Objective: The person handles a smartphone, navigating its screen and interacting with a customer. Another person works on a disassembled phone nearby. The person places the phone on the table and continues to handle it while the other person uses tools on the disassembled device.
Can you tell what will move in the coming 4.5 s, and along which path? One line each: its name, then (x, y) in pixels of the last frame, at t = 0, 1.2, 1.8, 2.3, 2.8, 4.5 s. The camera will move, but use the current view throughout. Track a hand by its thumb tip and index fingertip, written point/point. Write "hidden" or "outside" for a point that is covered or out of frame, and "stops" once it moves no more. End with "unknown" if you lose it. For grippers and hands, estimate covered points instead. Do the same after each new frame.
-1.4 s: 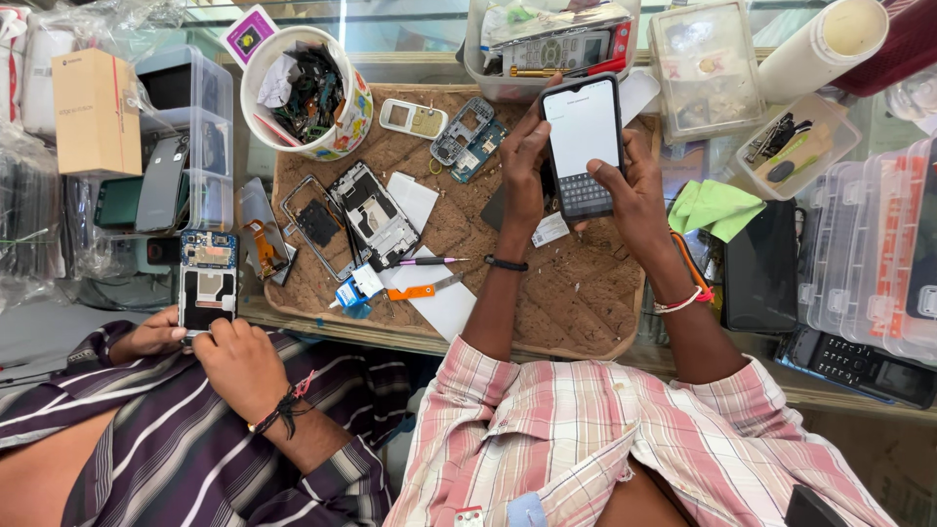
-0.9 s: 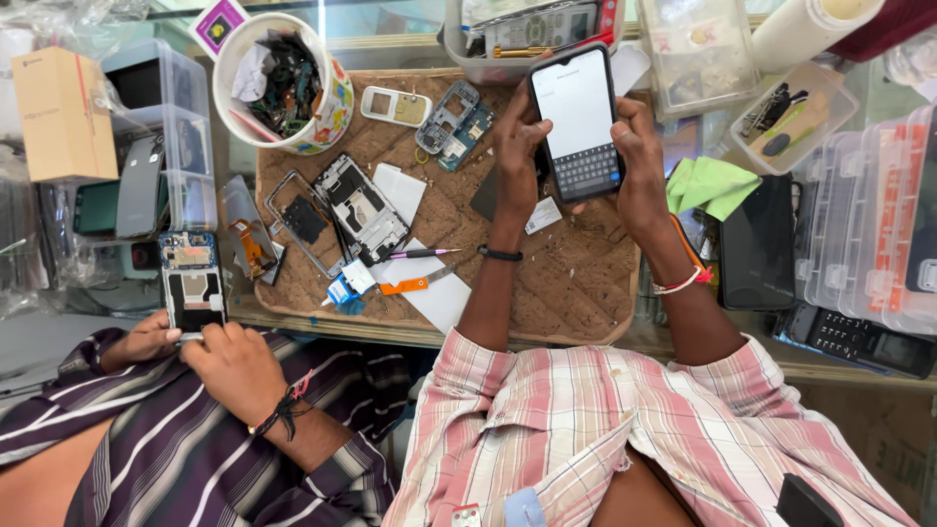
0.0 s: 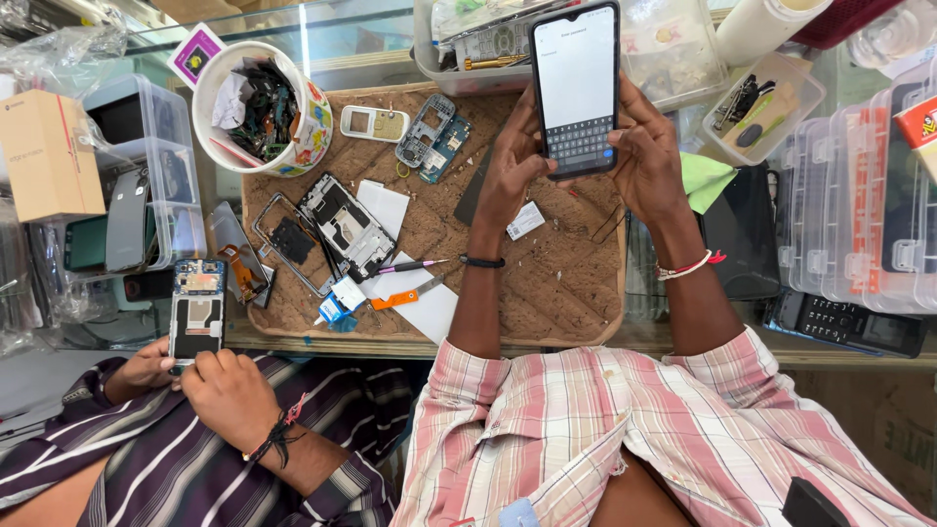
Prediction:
black smartphone with red wallpaper: (577, 91) (574, 91) (559, 95) (547, 110) (564, 166) (576, 180)
left hand: (545, 169)/(540, 78) (545, 156)/(533, 83) (516, 140)/(514, 86) (478, 141)/(498, 98) (351, 157)/(366, 110) (271, 92)/(316, 64)
right hand: (615, 134)/(607, 65) (610, 144)/(596, 66) (590, 179)/(590, 74) (571, 203)/(577, 94) (577, 273)/(595, 153) (572, 193)/(601, 170)

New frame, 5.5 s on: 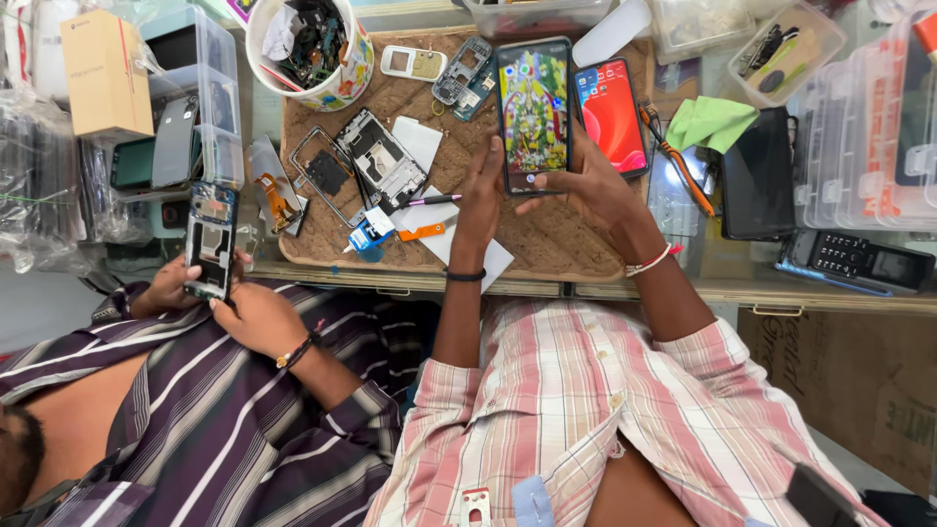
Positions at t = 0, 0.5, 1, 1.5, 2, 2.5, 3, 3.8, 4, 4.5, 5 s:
light blue smartphone: (536, 117) (527, 96) (540, 112) (541, 119) (540, 128) (540, 134) (544, 157) (549, 170) (556, 170) (548, 168) (560, 191)
dark blue phone case: (536, 117) (532, 114) (540, 134) (546, 140) (547, 147) (546, 153) (549, 174) (557, 185) (565, 184) (554, 172) (540, 164)
left hand: (493, 142)/(511, 125) (476, 66)/(483, 38) (488, 76)/(499, 49) (487, 86)/(498, 58) (486, 100)/(497, 75) (486, 114)/(493, 89) (508, 105)/(528, 82) (513, 131)/(530, 108) (526, 129)/(543, 105) (524, 143)/(538, 125) (549, 143)/(538, 125)
right hand: (539, 180)/(535, 113) (539, 140)/(522, 104) (585, 97)/(524, 110) (584, 102)/(524, 121) (550, 142)/(523, 135) (542, 179)/(533, 165) (560, 194)/(544, 180) (563, 212)/(552, 199) (568, 226)/(563, 200) (553, 222)/(549, 165) (530, 215)/(567, 158)

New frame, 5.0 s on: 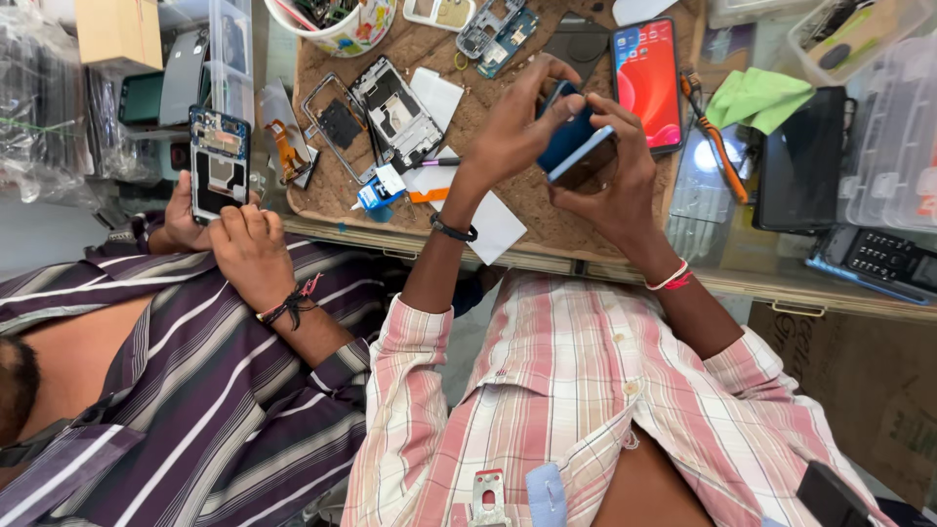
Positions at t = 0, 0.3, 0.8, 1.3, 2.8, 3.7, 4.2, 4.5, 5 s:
light blue smartphone: (584, 158) (636, 132) (623, 135) (603, 102) (578, 146) (565, 198) (584, 201) (588, 199) (594, 202)
dark blue phone case: (565, 132) (530, 135) (516, 123) (501, 103) stops
left hand: (577, 104)/(568, 83) (526, 62)/(530, 56) (522, 37)/(516, 22) (562, 76)/(569, 65) (532, 132)/(544, 125) (394, 221)/(391, 220) (407, 219)/(390, 217) (401, 216)/(391, 215) (393, 214)/(379, 212)
right hand: (549, 183)/(596, 121) (600, 135)/(656, 70) (621, 117)/(625, 62) (576, 110)/(638, 2) (546, 159)/(584, 58) (537, 195)/(561, 119) (563, 193)/(587, 123) (567, 189)/(593, 123) (569, 196)/(600, 126)

